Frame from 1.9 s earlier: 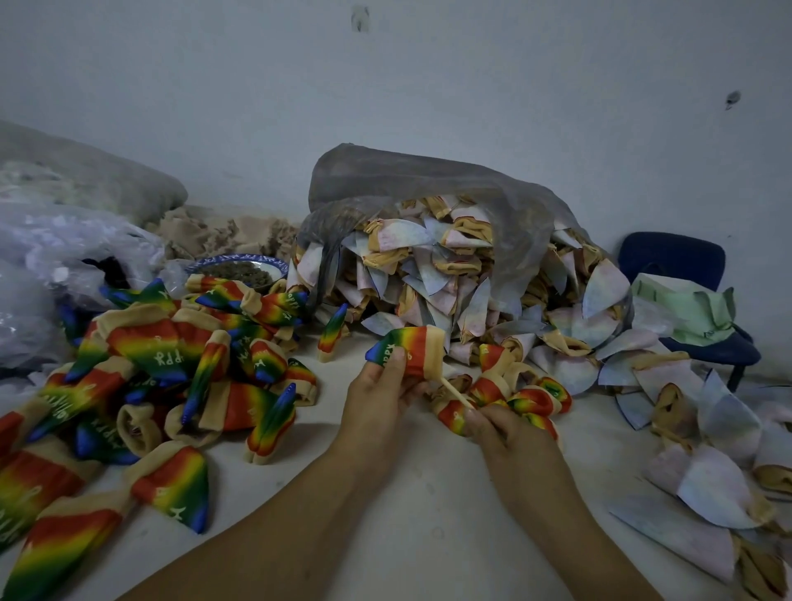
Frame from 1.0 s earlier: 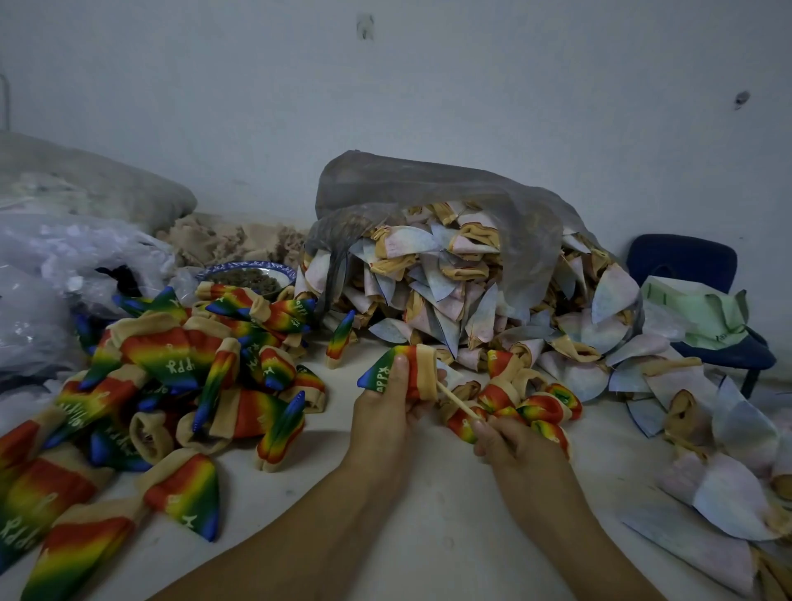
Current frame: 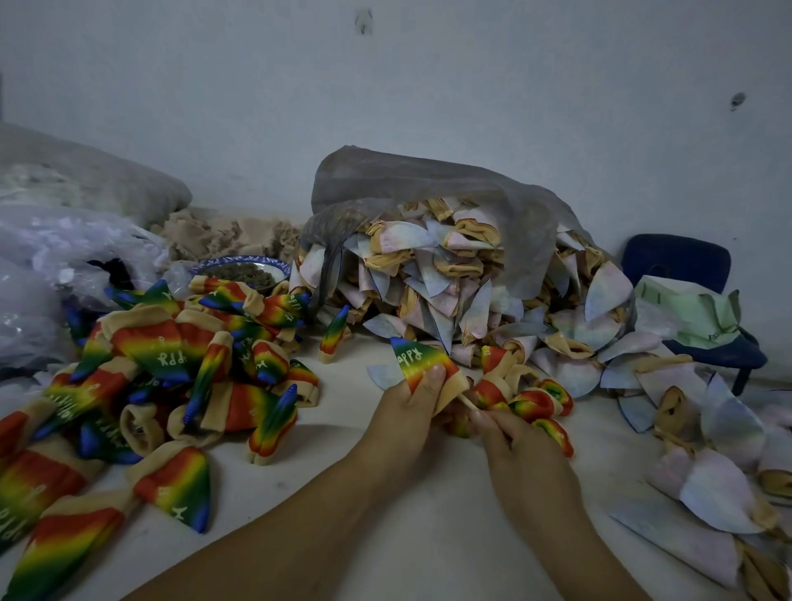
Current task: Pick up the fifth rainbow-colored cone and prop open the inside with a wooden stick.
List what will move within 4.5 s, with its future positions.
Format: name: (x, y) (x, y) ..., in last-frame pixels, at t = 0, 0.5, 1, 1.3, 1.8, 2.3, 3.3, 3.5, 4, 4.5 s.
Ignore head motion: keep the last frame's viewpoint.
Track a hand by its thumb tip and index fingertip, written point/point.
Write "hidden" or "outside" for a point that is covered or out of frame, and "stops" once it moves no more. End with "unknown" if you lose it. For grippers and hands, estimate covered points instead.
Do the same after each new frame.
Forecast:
wooden stick: (468, 403) (473, 393) (461, 390) (474, 372) (477, 365) (475, 365) (507, 346) (513, 344) (537, 350) (544, 352)
rainbow fabric cone: (427, 368) (432, 356) (389, 335) (378, 342) (362, 353) stops
rainbow fabric cone: hidden hidden hidden (414, 376) (427, 372) (426, 402) (470, 397) (468, 397) (483, 415) (486, 418)
left hand: (438, 360)/(458, 377) (446, 362)/(459, 412) (392, 337)/(424, 381) (391, 330)/(393, 327) (425, 369)/(429, 347) (421, 388)/(426, 392) (456, 382)/(471, 377) (458, 378)/(483, 374) (482, 400)/(492, 398) (477, 380)/(507, 402)
right hand: (477, 406)/(465, 411) (478, 396)/(471, 406) (476, 403)/(479, 437) (496, 394)/(493, 429) (496, 392)/(494, 430) (495, 391)/(483, 424) (491, 383)/(485, 406) (488, 376)/(472, 383) (510, 379)/(489, 384) (521, 374)/(486, 396)

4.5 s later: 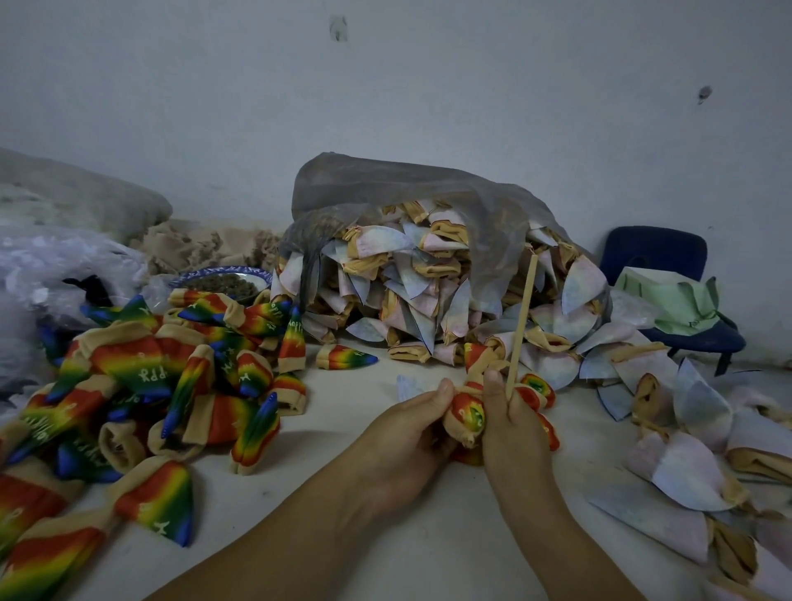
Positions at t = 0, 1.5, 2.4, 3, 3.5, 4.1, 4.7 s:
wooden stick: (517, 347) (535, 367) (569, 370) (538, 364) (533, 356) (500, 357) (489, 356)
rainbow fabric cone: (465, 415) (446, 379) (498, 398) (469, 415) (467, 402) (467, 402) hidden
rainbow fabric cone: hidden hidden (440, 412) (440, 412) (440, 414) (440, 365) (455, 386)
left hand: (454, 378)/(486, 398) (419, 377)/(423, 377) (416, 367)/(429, 373) (425, 374)/(437, 380) (446, 419)/(445, 388) (429, 370)/(437, 363) (447, 377)/(464, 368)
right hand: (496, 370)/(464, 393) (472, 385)/(463, 377) (524, 369)/(500, 380) (494, 375)/(470, 383) (532, 383)/(520, 371) (479, 376)/(461, 394) (465, 385)/(459, 394)

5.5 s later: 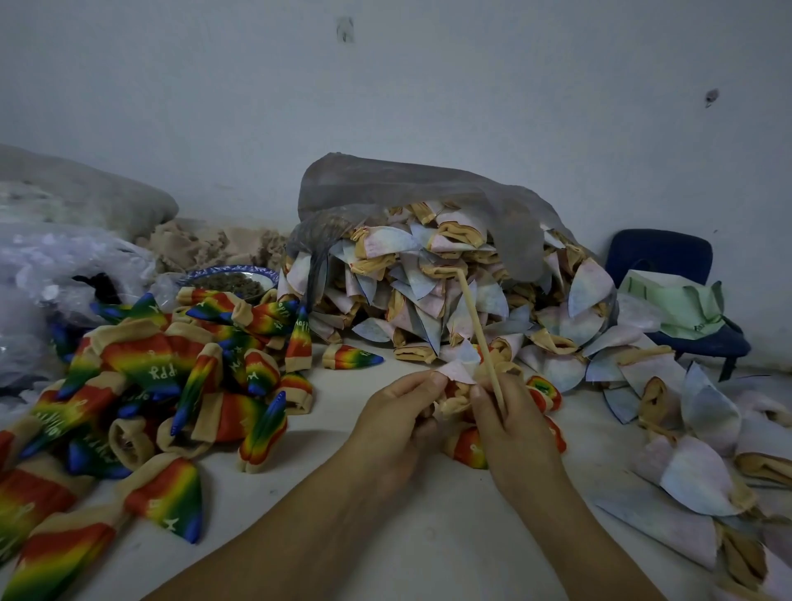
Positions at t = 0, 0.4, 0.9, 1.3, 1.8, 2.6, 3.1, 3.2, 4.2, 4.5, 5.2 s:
wooden stick: (484, 349) (507, 342) (483, 349) (492, 345) (522, 370) (510, 359) (502, 364) (492, 366) (481, 346) (497, 363) (457, 350)
rainbow fabric cone: (454, 390) (452, 389) (452, 388) (452, 396) (464, 377) (459, 382) (450, 380) (441, 386) (452, 400) (444, 391) (414, 393)
left hand: (442, 377)/(457, 379) (444, 368)/(460, 380) (447, 372)/(462, 377) (441, 368)/(473, 382) (460, 379)/(465, 370) (433, 372)/(444, 364) (439, 361)/(456, 357) (435, 362)/(447, 353) (441, 379)/(452, 392) (442, 385)/(449, 383) (413, 357)/(420, 358)
right hand: (472, 383)/(467, 394) (471, 379)/(461, 388) (469, 380)/(461, 388) (474, 376)/(461, 382) (489, 376)/(478, 388) (484, 381)/(470, 386) (471, 383)/(456, 380) (467, 389)/(451, 386) (463, 381)/(460, 388) (471, 383)/(453, 392) (460, 391)/(442, 408)

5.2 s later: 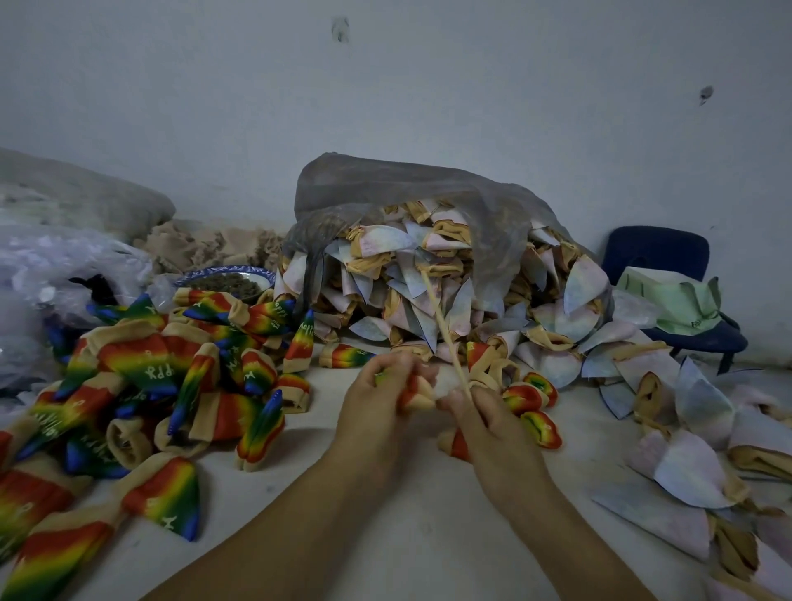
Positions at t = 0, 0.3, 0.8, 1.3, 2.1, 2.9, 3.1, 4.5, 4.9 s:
wooden stick: (452, 347) (410, 403) (412, 413) (407, 406) (410, 403) (415, 411) (415, 412) (429, 403) (434, 401)
rainbow fabric cone: (410, 390) (340, 379) (372, 388) (369, 373) (373, 360) (374, 374) (379, 369) (390, 369) (395, 371)
left hand: (409, 354)/(416, 356) (319, 337)/(345, 343) (386, 351)/(380, 363) (383, 330)/(395, 382) (388, 322)/(401, 397) (401, 341)/(399, 401) (407, 338)/(401, 402) (376, 343)/(396, 348) (383, 342)/(399, 375)
right hand: (455, 388)/(437, 405) (441, 414)/(443, 442) (432, 418)/(435, 434) (422, 412)/(420, 426) (418, 409)/(411, 450) (420, 415)/(409, 437) (416, 411)/(401, 444) (433, 411)/(427, 439) (438, 408)/(434, 439)

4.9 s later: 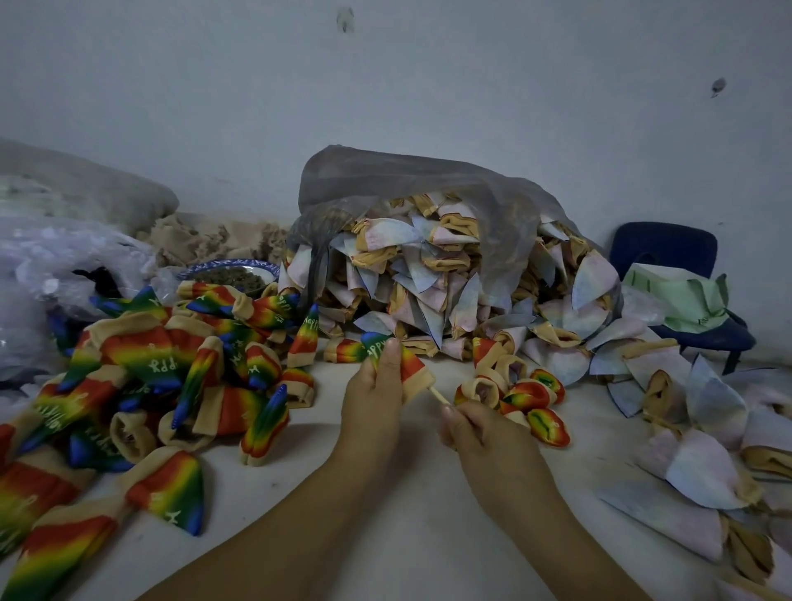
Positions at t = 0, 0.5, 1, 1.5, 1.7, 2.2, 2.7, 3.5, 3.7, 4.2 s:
wooden stick: (441, 398) (444, 393) (442, 393) (445, 403) (450, 386) (458, 384) (464, 396) (463, 402) (461, 401) (469, 393)
rainbow fabric cone: (401, 367) (383, 361) (396, 354) (396, 366) (388, 360) (402, 364) (417, 371) (419, 380) (419, 377) (402, 371)
left hand: (389, 337)/(405, 370) (363, 343)/(394, 364) (393, 346)/(422, 371) (399, 349)/(417, 362) (379, 346)/(409, 358) (403, 349)/(423, 390) (432, 360)/(450, 386) (428, 368)/(440, 408) (426, 361)/(437, 420) (419, 361)/(422, 353)
right hand: (445, 405)/(440, 436) (457, 403)/(455, 425) (447, 400)/(439, 421) (454, 409)/(457, 433) (465, 400)/(464, 413) (472, 394)/(470, 404) (478, 396)/(461, 391) (474, 398)/(467, 398) (473, 397)/(463, 407) (480, 391)/(465, 384)

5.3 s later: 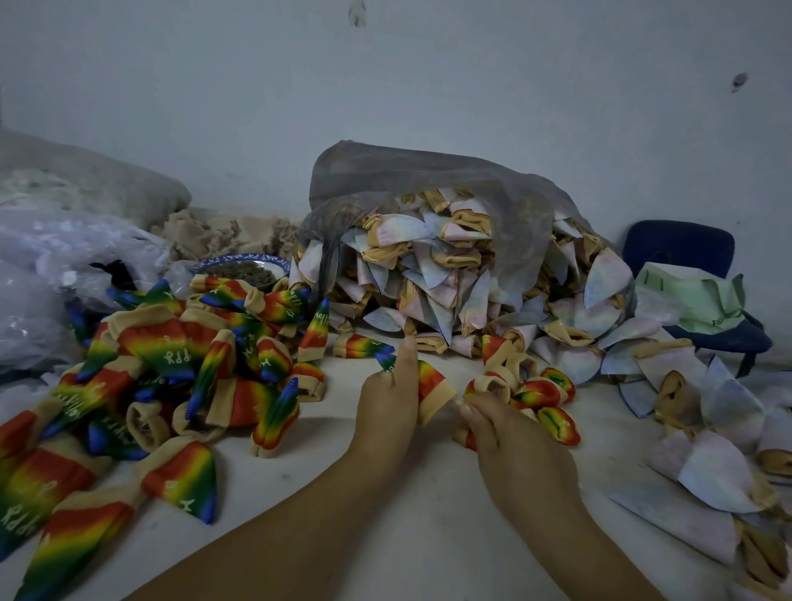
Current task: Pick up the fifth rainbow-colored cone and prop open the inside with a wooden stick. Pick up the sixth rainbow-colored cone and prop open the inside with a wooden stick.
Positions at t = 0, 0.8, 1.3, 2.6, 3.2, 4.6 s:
wooden stick: (459, 401) (493, 394) (529, 354) (575, 361) (615, 365) (538, 346)
rainbow fabric cone: (421, 384) (407, 342) (406, 335) (507, 391) (332, 336) (319, 342)
pale inside-out fabric cone: (429, 343) (429, 343) (429, 343) (429, 343) (429, 343) (446, 360)
left hand: (406, 340)/(417, 384) (392, 340)/(410, 360) (397, 335)/(406, 341) (498, 394)/(483, 414) (325, 333)/(370, 349) (433, 349)/(428, 365)
right hand: (467, 399)/(456, 410) (494, 402)/(516, 424) (528, 376)/(526, 399) (535, 354)/(514, 380) (571, 363)/(541, 375) (524, 380)/(513, 391)

